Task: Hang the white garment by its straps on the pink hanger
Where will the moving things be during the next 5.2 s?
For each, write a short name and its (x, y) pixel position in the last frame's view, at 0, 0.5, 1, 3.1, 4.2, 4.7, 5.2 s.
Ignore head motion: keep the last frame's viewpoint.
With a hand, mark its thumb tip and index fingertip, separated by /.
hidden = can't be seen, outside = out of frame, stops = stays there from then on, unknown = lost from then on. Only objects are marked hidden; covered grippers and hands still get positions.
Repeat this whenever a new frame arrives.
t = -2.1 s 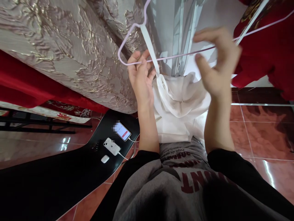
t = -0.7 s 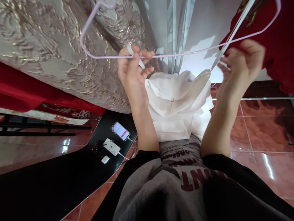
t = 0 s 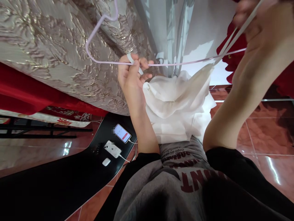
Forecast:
pink plastic hanger: (175, 64) (180, 63) (183, 61) (172, 56) (179, 59) stops
white strappy garment: (178, 106) (179, 106) (173, 108) (177, 108) (178, 107) (178, 107) (179, 104)
left hand: (137, 61)/(137, 60) (142, 62)/(142, 60) (99, 74)/(91, 60) (133, 61)/(137, 59) (145, 62)/(147, 59) (139, 61)/(140, 60) (139, 60)/(139, 59)

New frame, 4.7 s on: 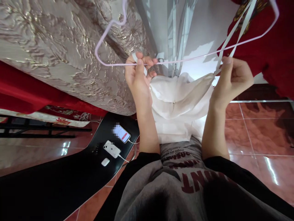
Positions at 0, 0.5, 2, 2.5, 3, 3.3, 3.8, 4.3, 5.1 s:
pink plastic hanger: (180, 61) (181, 61) (189, 60) (174, 62) (178, 57) (178, 62) (184, 62) (183, 64) (176, 62)
left hand: (141, 60)/(142, 58) (140, 59)/(141, 58) (121, 58)/(132, 61) (123, 54)/(136, 63) (133, 57)/(140, 60) (132, 61)/(143, 68) (142, 62)/(157, 66) (94, 66)/(104, 51) (143, 56)/(141, 43)

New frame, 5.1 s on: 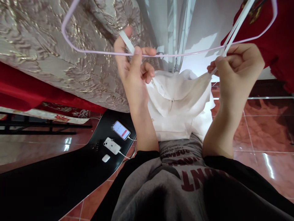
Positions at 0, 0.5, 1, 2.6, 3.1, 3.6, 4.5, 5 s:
pink plastic hanger: (175, 55) (175, 58) (175, 57) (176, 57) (175, 55) (170, 52) (170, 52) (173, 56)
white strappy garment: (177, 104) (177, 103) (179, 103) (172, 103) (178, 102) (173, 104) (171, 105) (174, 105)
right hand: (221, 61)/(226, 55) (247, 10)/outside (262, 33)/(249, 32) (187, 62)/(185, 51) unknown

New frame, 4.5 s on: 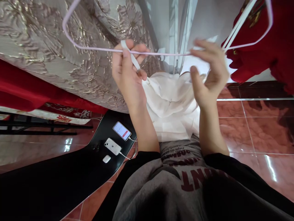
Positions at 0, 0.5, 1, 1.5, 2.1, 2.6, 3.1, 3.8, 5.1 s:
pink plastic hanger: (172, 54) (175, 59) (177, 60) (177, 59) (181, 57) (184, 57) (179, 56) (181, 51) (176, 58)
white strappy garment: (173, 106) (175, 106) (178, 104) (182, 105) (173, 107) (175, 107) (178, 104) (178, 105) (173, 107)
left hand: (124, 52)/(130, 46) (126, 53)/(133, 52) (126, 53)/(133, 53) (133, 56)/(139, 54) (83, 56)/(73, 44) (104, 15)/(92, 3) (115, 46)/(125, 46) (127, 51)/(136, 50) (114, 54)/(124, 54)
right hand: (197, 69)/(197, 53) (222, 57)/(208, 68) (280, 33)/(247, 47) (283, 40)/(264, 30) (198, 65)/(202, 51) (196, 67)/(196, 63) (235, 54)/(235, 42) unknown

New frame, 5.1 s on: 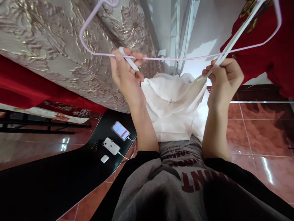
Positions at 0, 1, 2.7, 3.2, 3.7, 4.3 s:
pink plastic hanger: (178, 60) (181, 60) (178, 60) (179, 58) (183, 52) (189, 61)
white strappy garment: (175, 107) (181, 105) (181, 104) (181, 104) (180, 105) (177, 105)
left hand: (118, 54)/(128, 54) (123, 54)/(133, 58) (115, 52)/(123, 54) (119, 54)/(128, 57) (132, 57)/(141, 59) (66, 49)/(92, 27)
right hand: (218, 65)/(215, 64) outside (252, 49)/(269, 27) unknown

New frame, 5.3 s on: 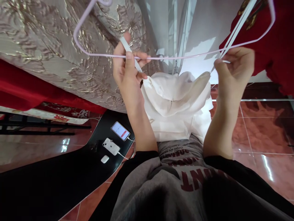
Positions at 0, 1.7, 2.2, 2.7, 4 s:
pink plastic hanger: (175, 58) (176, 61) (178, 62) (183, 62) (181, 54)
white strappy garment: (176, 106) (175, 107) (168, 106) (172, 105) (171, 106)
left hand: (131, 53)/(132, 37) (137, 55)/(139, 49) (81, 57)/(63, 37) (94, 40)/(76, 40) (135, 65)/(146, 68)
right hand: (216, 65)/(225, 56) (194, 67)/(197, 49) (194, 67)/(195, 56) (189, 72)/(189, 61) (181, 71)/(179, 55)

